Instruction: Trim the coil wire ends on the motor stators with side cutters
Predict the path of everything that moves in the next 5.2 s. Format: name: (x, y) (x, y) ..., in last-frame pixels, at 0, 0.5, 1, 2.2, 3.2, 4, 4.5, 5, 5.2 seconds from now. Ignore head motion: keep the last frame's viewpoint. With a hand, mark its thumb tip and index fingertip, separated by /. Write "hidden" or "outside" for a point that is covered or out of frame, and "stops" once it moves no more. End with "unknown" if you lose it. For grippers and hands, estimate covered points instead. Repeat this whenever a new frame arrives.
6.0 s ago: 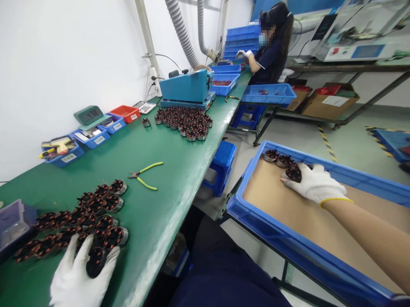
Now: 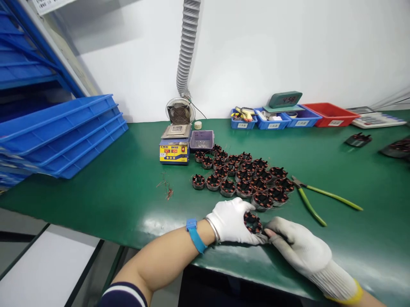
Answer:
black stator with copper coils: (253, 223) (252, 224) (256, 230) (261, 229) (260, 238) (262, 241) (261, 240) (251, 230) (251, 232)
left hand: (266, 240)/(254, 214) (269, 245)/(252, 225) (270, 248)/(256, 209) (285, 271)/(264, 245) (276, 261)/(251, 198) (274, 264)/(248, 193) (271, 262)/(255, 200) (262, 253)/(249, 222) (259, 250)/(248, 222)
right hand: (267, 227)/(270, 237) (276, 244)/(275, 251) (274, 231)/(272, 232) (268, 229)/(272, 236) (267, 225)/(264, 227) (265, 223)/(266, 227) (265, 224)/(270, 230) unknown

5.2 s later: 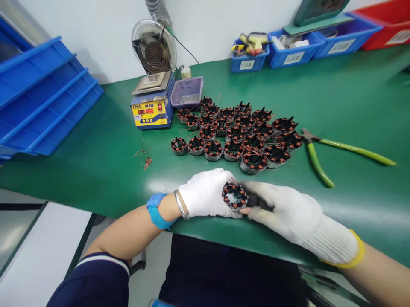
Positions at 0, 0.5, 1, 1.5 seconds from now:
black stator with copper coils: (235, 196) (235, 195) (236, 200) (239, 204)
left hand: (241, 214)/(234, 186) (247, 214)/(240, 184) (245, 210)/(241, 195) (248, 209)/(242, 199)
right hand: (241, 205)/(236, 184) (252, 201)/(246, 202) (257, 202)/(256, 208) (256, 192)/(271, 203)

